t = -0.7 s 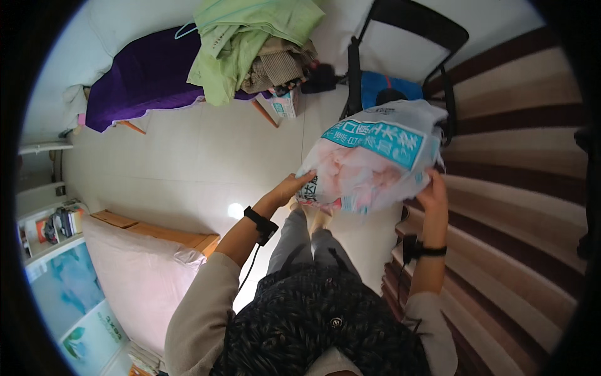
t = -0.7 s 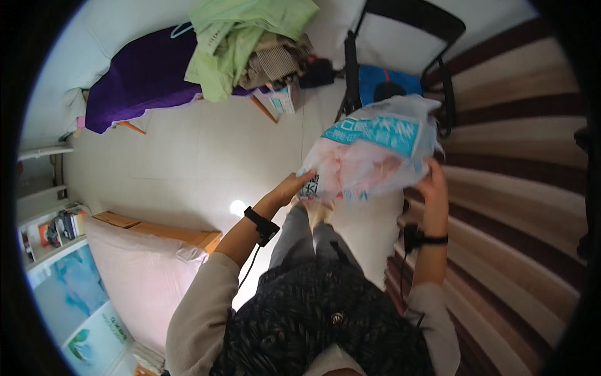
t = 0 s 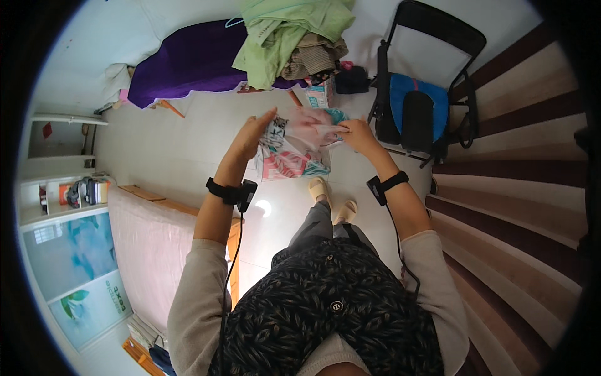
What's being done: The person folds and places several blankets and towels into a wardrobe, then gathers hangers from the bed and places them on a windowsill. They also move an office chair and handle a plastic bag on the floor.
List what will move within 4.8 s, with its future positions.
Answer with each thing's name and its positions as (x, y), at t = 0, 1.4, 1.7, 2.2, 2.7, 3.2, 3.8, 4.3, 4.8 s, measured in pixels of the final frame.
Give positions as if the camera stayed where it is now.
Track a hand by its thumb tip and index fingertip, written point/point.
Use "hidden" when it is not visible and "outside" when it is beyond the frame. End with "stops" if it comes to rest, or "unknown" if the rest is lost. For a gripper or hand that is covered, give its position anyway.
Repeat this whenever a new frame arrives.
white plastic bag with pink and blue print: (297, 143) (330, 125) (306, 116) (290, 146) (315, 157) (309, 168) (340, 126) (346, 103) (346, 104)
left hand: (274, 110)/(280, 122) (293, 126)/(307, 131) (269, 124)/(287, 127) (256, 145)/(259, 147) (295, 165)/(294, 168) (304, 140)/(299, 141) (324, 147)/(316, 142) (326, 135)/(322, 134) (327, 136)/(323, 136)
right hand: (337, 137)/(337, 123) (402, 97)/(382, 100) (342, 125)/(351, 96) (327, 135)/(326, 138) (329, 174)/(330, 136) (316, 173)/(317, 172) (343, 131)/(346, 129) (353, 94)/(355, 93) (347, 92)/(350, 94)

